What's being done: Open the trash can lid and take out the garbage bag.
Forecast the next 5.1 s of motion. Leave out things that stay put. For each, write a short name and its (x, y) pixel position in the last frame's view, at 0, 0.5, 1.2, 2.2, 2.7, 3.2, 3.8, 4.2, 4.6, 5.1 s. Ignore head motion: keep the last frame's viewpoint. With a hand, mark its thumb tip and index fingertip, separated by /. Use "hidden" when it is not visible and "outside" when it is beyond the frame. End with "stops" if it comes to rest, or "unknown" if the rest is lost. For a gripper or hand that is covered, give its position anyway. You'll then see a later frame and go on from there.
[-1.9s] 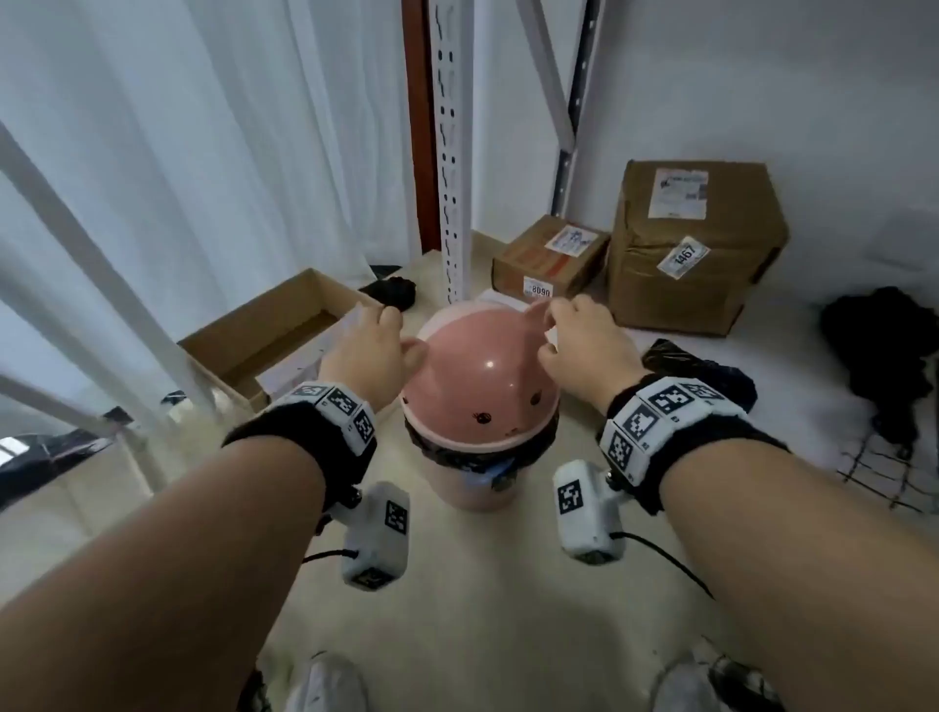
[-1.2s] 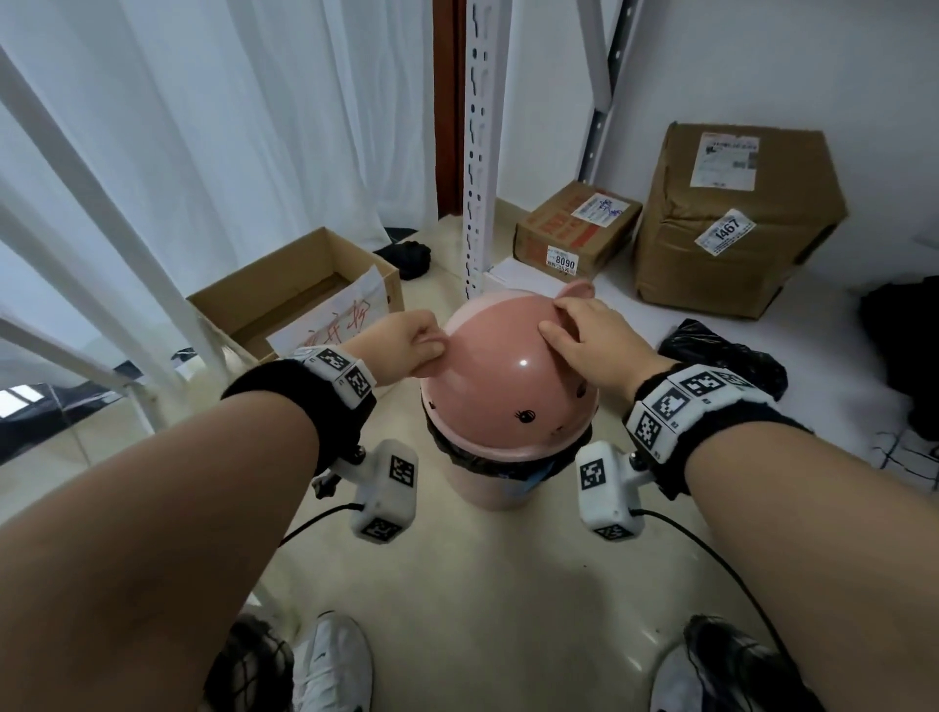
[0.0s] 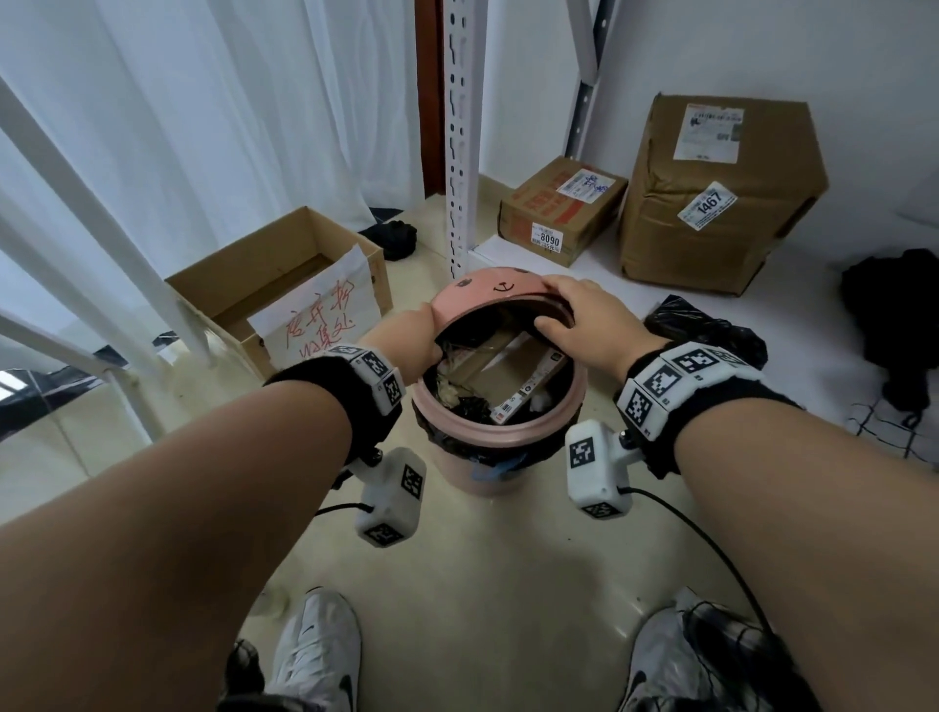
pink bear-face trash can lid: (497, 330) (494, 332) (485, 305) (531, 304) (563, 238) (523, 222) (271, 330) (317, 371) (349, 403) (393, 449)
black garbage bag with blue drawstring: (499, 382) (499, 382) (495, 356) (493, 372) (513, 372) (518, 363) stops
pink trash can body: (491, 452) (491, 452) (467, 425) (482, 440) (505, 429) stops
left hand: (436, 341)/(424, 322) (432, 328)/(413, 333) (454, 376)/(444, 389) (420, 371)/(422, 368) (448, 386)/(451, 385) (466, 273)/(397, 200) (262, 292)/(247, 261) (306, 384)/(290, 372) unknown
right hand: (536, 317)/(541, 276) (511, 350)/(530, 341) (487, 387)/(490, 362) (499, 328)/(511, 336) (517, 312)/(525, 314) (536, 322)/(539, 333) (419, 338)/(394, 281) (458, 349)/(444, 307) (455, 357)/(460, 333) (464, 358)/(464, 333)

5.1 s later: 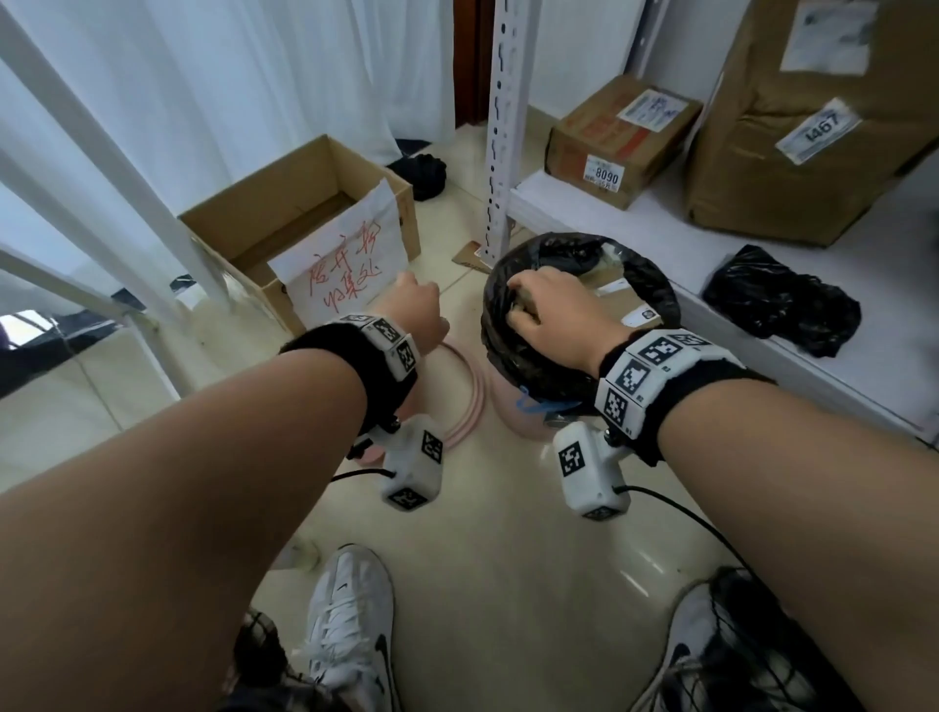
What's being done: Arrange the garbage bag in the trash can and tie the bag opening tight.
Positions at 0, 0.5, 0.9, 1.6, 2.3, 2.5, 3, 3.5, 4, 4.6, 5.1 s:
left hand: (442, 316)/(427, 302) (532, 322)/(510, 342) (494, 333)/(495, 339) (482, 325)/(485, 335) (480, 357)/(488, 360) (487, 363)/(487, 365) (471, 343)/(473, 347) (482, 307)/(472, 317) (489, 289)/(478, 301) (496, 350)/(487, 354) (492, 308)/(498, 323)
right hand: (512, 313)/(512, 284) (591, 325)/(593, 300) (572, 354)/(591, 342) (549, 379)/(551, 376) (530, 377)/(542, 378) (531, 376)/(544, 379) (532, 375)/(547, 378) (529, 375)/(544, 382) (550, 384)/(548, 382) (539, 370)/(548, 374) (550, 387)/(570, 393)

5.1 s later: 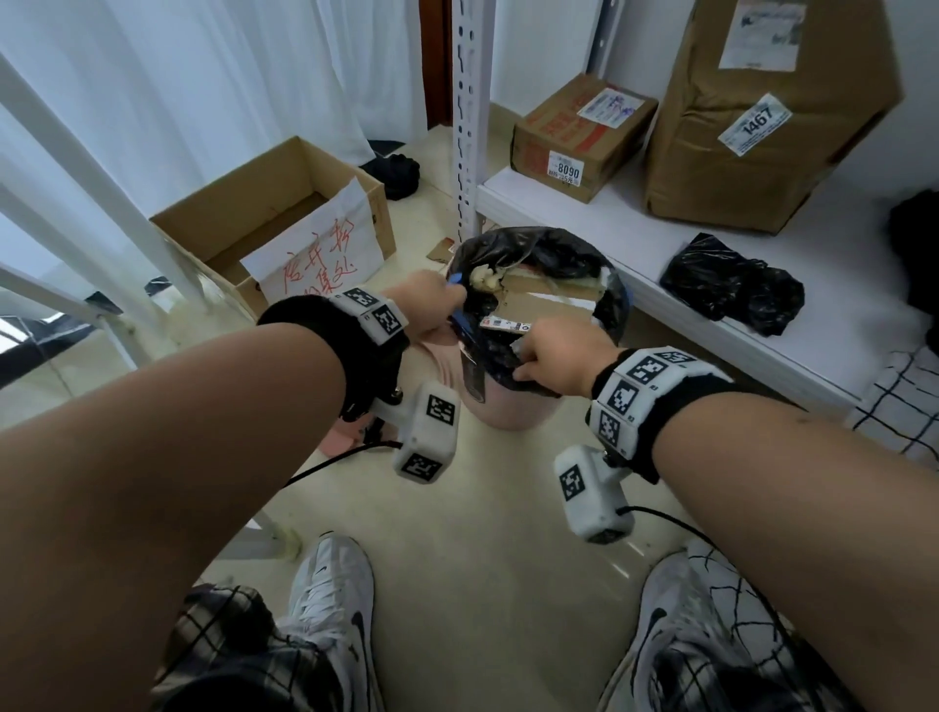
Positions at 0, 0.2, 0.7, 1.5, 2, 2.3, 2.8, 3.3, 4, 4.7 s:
black garbage bag with blue drawstring: (536, 305) (526, 308) (532, 311) (527, 299) (526, 297) (533, 294) (533, 301) (527, 320) (538, 338) (525, 337)
left hand: (458, 297)/(463, 311) (440, 278)/(437, 294) (468, 349)/(465, 355) (449, 323)/(446, 330) (437, 323)/(422, 326) (504, 364)/(500, 331) (477, 330)/(467, 332) (477, 280)/(471, 284) (503, 246)/(484, 240) (514, 229)/(514, 235)
right hand: (515, 370)/(534, 375) (481, 364)/(489, 365) (537, 379)/(548, 361) (462, 371)/(485, 341) (528, 348)/(521, 347) (516, 338)/(522, 333) (571, 345)/(570, 342) (573, 314)/(575, 327) (600, 308)/(608, 299) (551, 257)/(551, 260)

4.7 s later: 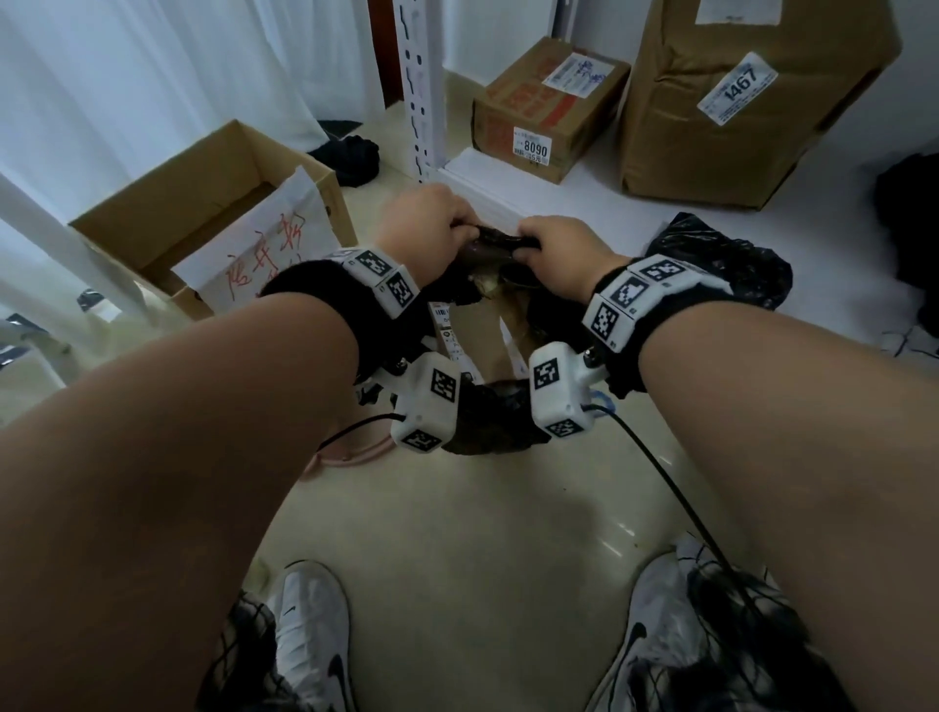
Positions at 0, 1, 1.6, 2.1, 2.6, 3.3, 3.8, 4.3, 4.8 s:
black garbage bag with blue drawstring: (493, 341) (505, 339) (498, 300) (491, 311) (487, 306) (495, 313) (498, 321) (508, 292) (504, 285)
left hand: (473, 221)/(474, 226) (402, 297)/(390, 306) unknown
right hand: (517, 250)/(518, 252) (605, 312)/(614, 315) (627, 245)/(633, 252) (570, 241)/(593, 179) (628, 172)/(619, 189) (641, 302)/(660, 289) (656, 345)/(681, 319) (676, 235)/(703, 263) (605, 243)/(658, 244)

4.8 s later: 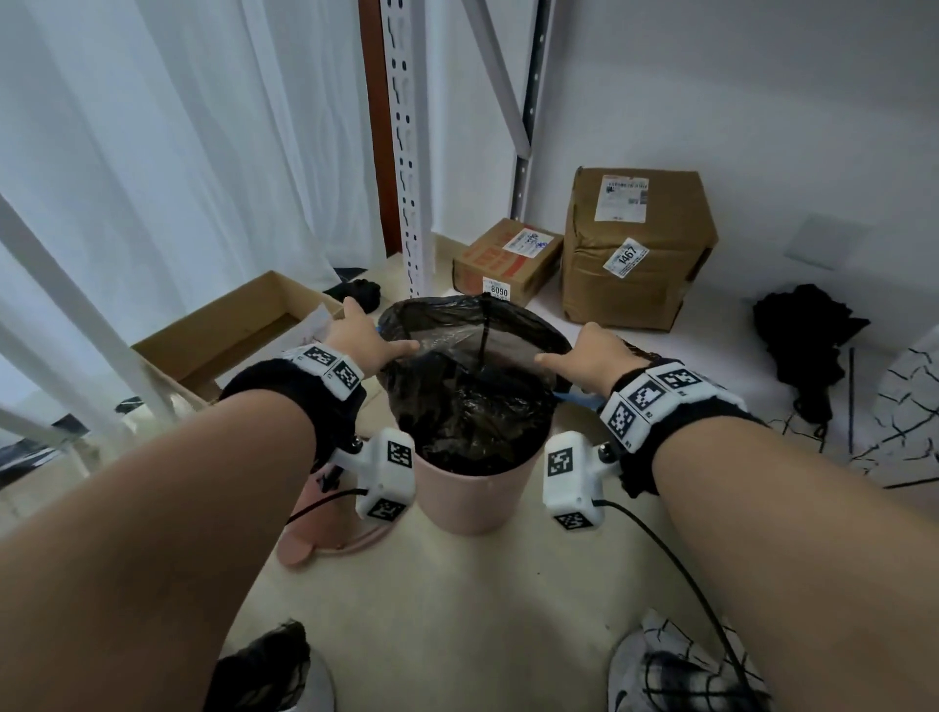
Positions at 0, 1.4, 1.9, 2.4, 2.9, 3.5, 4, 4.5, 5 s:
black garbage bag with blue drawstring: (472, 385) (469, 409) (466, 416) (474, 415) (477, 417) (473, 421) (468, 424) (464, 424) (468, 450)
left hand: (414, 345)/(352, 316) (429, 255)/(428, 278) (476, 257)/(470, 247) (478, 332)/(478, 328) (470, 363)/(457, 364) (488, 271)/(492, 290) (421, 234)/(432, 265) (428, 240)/(437, 271) (383, 251)/(395, 270)
right hand: (538, 355)/(575, 356) (529, 260)/(521, 238) (465, 287)/(452, 277) (499, 262)/(481, 256) (520, 254)/(508, 245) (504, 307)/(504, 268) (473, 355)/(488, 365) (424, 349)/(439, 360) (448, 394)/(458, 409)

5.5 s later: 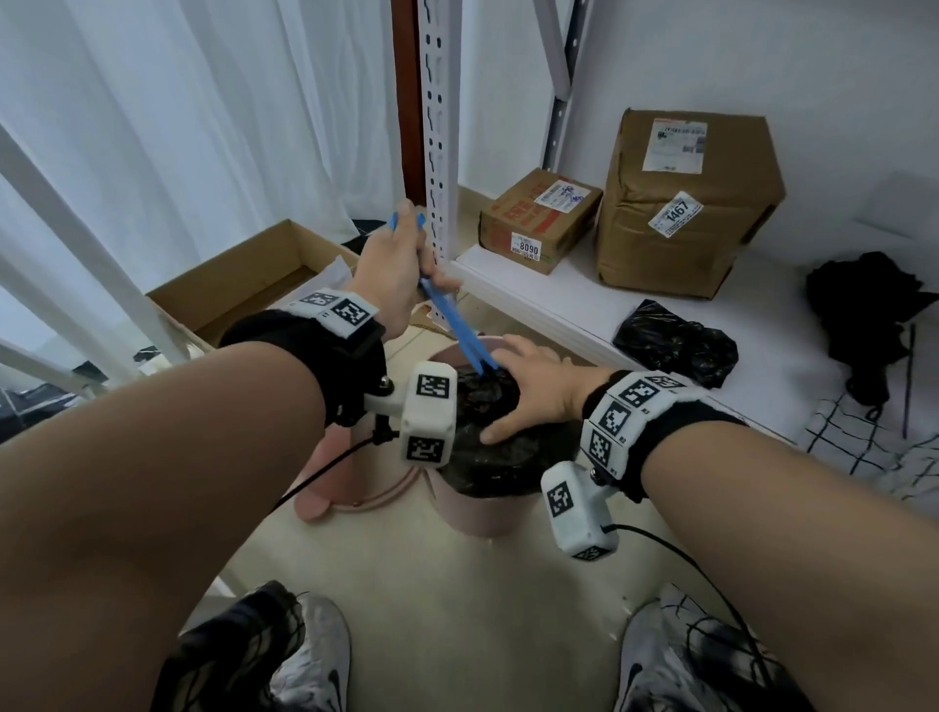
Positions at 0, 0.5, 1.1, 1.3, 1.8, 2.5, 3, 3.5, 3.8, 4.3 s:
black garbage bag with blue drawstring: (499, 426) (500, 417) (505, 414) (500, 412) (498, 416) (498, 411) stops
left hand: (411, 202)/(429, 251) (493, 435)/(494, 336) (478, 441)/(493, 373) (478, 413)/(484, 388) (494, 333)/(468, 350) (515, 299)/(507, 306) (447, 242)/(457, 265) (474, 234)/(482, 261) (459, 215)/(477, 250) (460, 228)/(469, 256)
right hand: (483, 437)/(483, 364) (513, 384)/(511, 330) (528, 457)/(504, 376) (521, 447)/(507, 384) (509, 391)/(499, 337) (499, 301)/(490, 322) (548, 238)/(533, 267) (479, 320)/(494, 300) (461, 317)/(466, 311) (484, 336)/(497, 354)

